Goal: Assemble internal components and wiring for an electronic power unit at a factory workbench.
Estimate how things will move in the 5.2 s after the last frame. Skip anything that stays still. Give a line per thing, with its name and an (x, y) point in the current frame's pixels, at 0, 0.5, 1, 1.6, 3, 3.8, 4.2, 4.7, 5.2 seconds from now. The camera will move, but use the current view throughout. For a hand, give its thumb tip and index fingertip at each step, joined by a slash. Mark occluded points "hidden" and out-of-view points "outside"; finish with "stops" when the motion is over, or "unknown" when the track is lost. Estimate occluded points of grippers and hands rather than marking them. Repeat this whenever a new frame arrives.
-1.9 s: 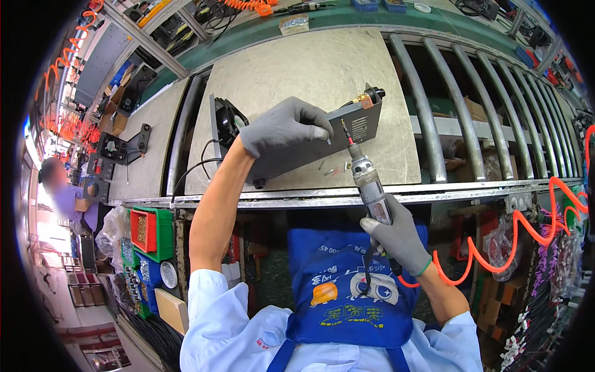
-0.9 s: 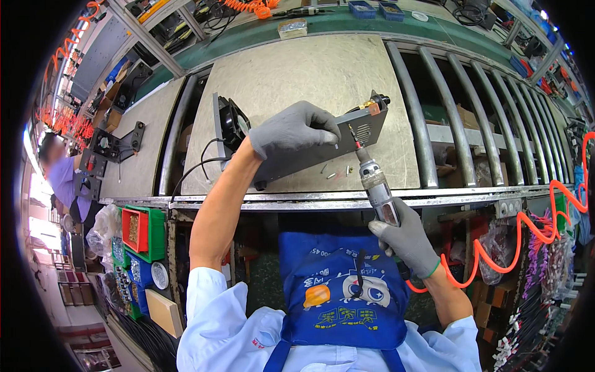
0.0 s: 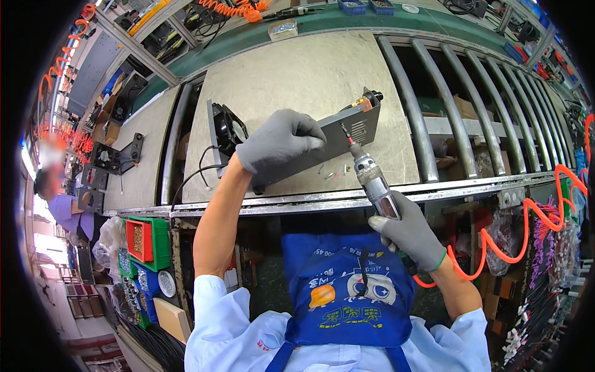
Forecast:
silver pneumatic screwdriver with orange hose: (375, 186) (380, 182) (379, 182) (393, 203) (354, 224) (322, 229) (316, 218) (309, 216) (307, 218)
small brass screw: hidden hidden hidden hidden hidden (288, 177) (278, 164) (270, 163) (269, 165)
left hand: (316, 146)/(317, 146) (338, 105)/(340, 112) (343, 111)/(343, 117) (354, 163)/(351, 155) (315, 168)/(325, 174) (269, 175)/(285, 174) (248, 163)/(250, 136) (252, 163)/(261, 140) (253, 164)/(263, 143)
right hand: (373, 223)/(378, 207) (379, 219)/(383, 204) (379, 210)/(379, 207) (389, 235)/(393, 223) (355, 258)/(358, 238) (324, 262)/(328, 249) (318, 254)/(322, 238) (311, 254)/(317, 237) (310, 254)/(315, 239)

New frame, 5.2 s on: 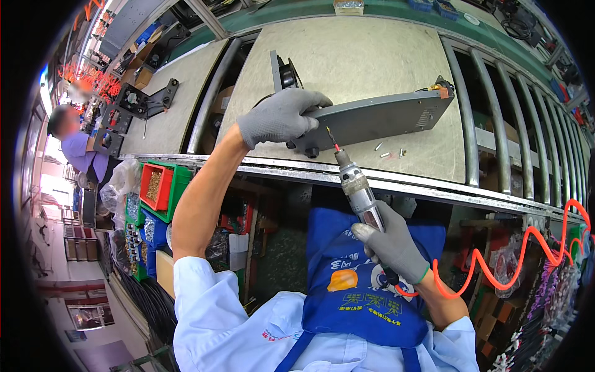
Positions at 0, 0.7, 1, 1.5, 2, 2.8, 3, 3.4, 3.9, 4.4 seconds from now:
silver pneumatic screwdriver with orange hose: (358, 193) (356, 184) (350, 187) (352, 186) (342, 183) (342, 183) (343, 182) (337, 182) (349, 194) (423, 220)
small brass screw: (328, 129) (331, 121) (326, 120) (330, 121) (327, 117) (328, 116) (329, 117) (326, 116) (320, 116) hidden
left hand: (312, 124)/(325, 106) (320, 122)/(320, 93) (356, 172)/(356, 162) (352, 175)/(357, 166) (316, 87)/(316, 91) (322, 101)/(321, 109) (325, 101)/(322, 109) (324, 101)/(319, 109) (332, 87)/(326, 83) (404, 157)/(402, 153)
right hand: (355, 230)/(360, 216) (354, 218)/(356, 211) (349, 220)/(347, 222) (350, 221)/(345, 219) (337, 215)/(339, 216) (337, 215)/(337, 215) (338, 215)/(338, 217) (336, 208)/(329, 211) (347, 232)/(347, 222) (411, 247)/(413, 242)

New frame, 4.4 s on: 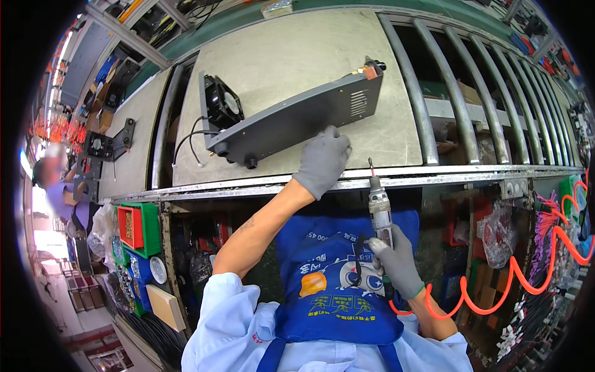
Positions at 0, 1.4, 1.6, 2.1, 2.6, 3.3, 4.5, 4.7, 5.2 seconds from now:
silver pneumatic screwdriver with orange hose: (380, 212) (354, 225) (370, 205) (376, 194) (380, 186) (372, 177) (367, 187) stops
gray metal chassis with fan: (293, 122) (293, 122) (293, 122) (293, 122) (293, 122) (293, 122) (299, 137) stops
small silver standoff: (341, 147) (341, 147) (341, 147) (341, 147) (333, 110) (320, 56) hidden hidden hidden
small brass screw: hidden (324, 180) (348, 152) (354, 140) (355, 132) (346, 125) (345, 134) stops
left hand: (348, 150)/(346, 146) (321, 170)/(322, 178) (333, 176)/(333, 172) (322, 169)/(322, 165) (340, 151)/(337, 146) (315, 54)/(316, 55) (337, 115)/(336, 121) (335, 117)/(333, 123) (333, 117)/(332, 123)
right hand: (371, 242)/(374, 235) (355, 257)/(356, 240) (364, 239)/(368, 226) (372, 225)/(375, 213) (375, 214)/(378, 203) (371, 200)/(375, 203) (363, 213)/(366, 208) (360, 214)/(363, 209) (359, 211)/(361, 209)

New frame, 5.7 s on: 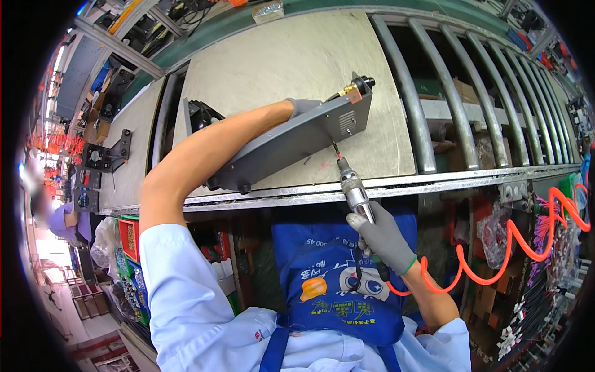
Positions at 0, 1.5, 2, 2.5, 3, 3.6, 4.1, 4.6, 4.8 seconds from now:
left hand: (330, 119)/(330, 125) (332, 122)/(329, 128) (328, 126)/(324, 130) (329, 126)/(325, 131) (328, 126)/(324, 131) (329, 124)/(326, 131) (339, 123)/(337, 129) (326, 128)/(327, 131) (326, 131)/(326, 132)
right hand: (351, 218)/(355, 215) (355, 223)/(363, 217) (353, 226)/(362, 218) (352, 227)/(361, 218) (356, 222)/(358, 217) (373, 207)/(356, 215) (352, 220)/(359, 216) (356, 229)/(358, 223) (360, 227)/(358, 222)

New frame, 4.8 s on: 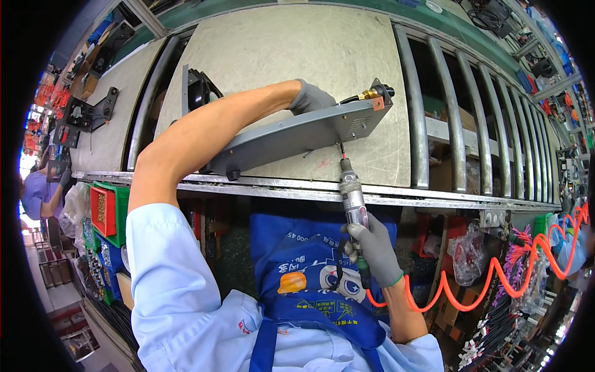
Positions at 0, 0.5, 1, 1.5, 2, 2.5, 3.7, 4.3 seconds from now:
left hand: (330, 127)/(327, 127) (332, 122)/(325, 123) (329, 125)/(323, 123) (332, 124)/(327, 123) (331, 123)/(325, 122) (331, 123)/(324, 123) (333, 124)/(329, 125) (340, 115)/(353, 119)
right hand: (350, 229)/(348, 224) (356, 232)/(359, 236) (349, 234)/(352, 230) (346, 224)/(348, 227) (353, 217)/(348, 225) (350, 225)/(351, 231) (366, 216)/(351, 228) (363, 227)/(352, 227)

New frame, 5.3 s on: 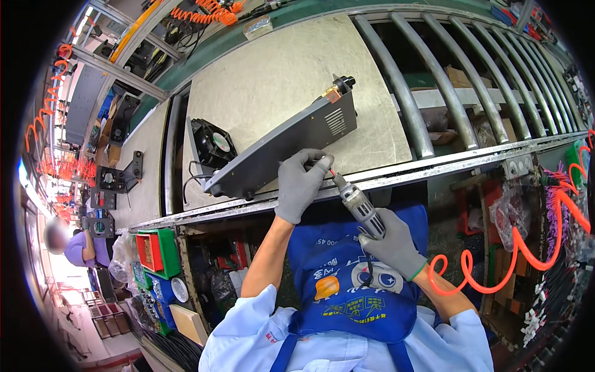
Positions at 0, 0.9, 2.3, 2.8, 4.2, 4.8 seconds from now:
silver pneumatic screwdriver with orange hose: (360, 206) (364, 213) (359, 193) (359, 193) (360, 195) (357, 211)
gray metal chassis with fan: (279, 149) (279, 149) (289, 158) (290, 160) (290, 155) (298, 167)
left hand: (329, 160)/(324, 158) (323, 160)/(330, 164) (320, 131)/(321, 136) (320, 131)/(323, 137) (326, 128)/(324, 133) (334, 146)/(331, 146)
right hand: (364, 237)/(371, 214) (369, 247)/(371, 229) (358, 223)/(364, 215) (357, 224)/(364, 216) (356, 224)/(366, 214) (348, 242)/(358, 232)

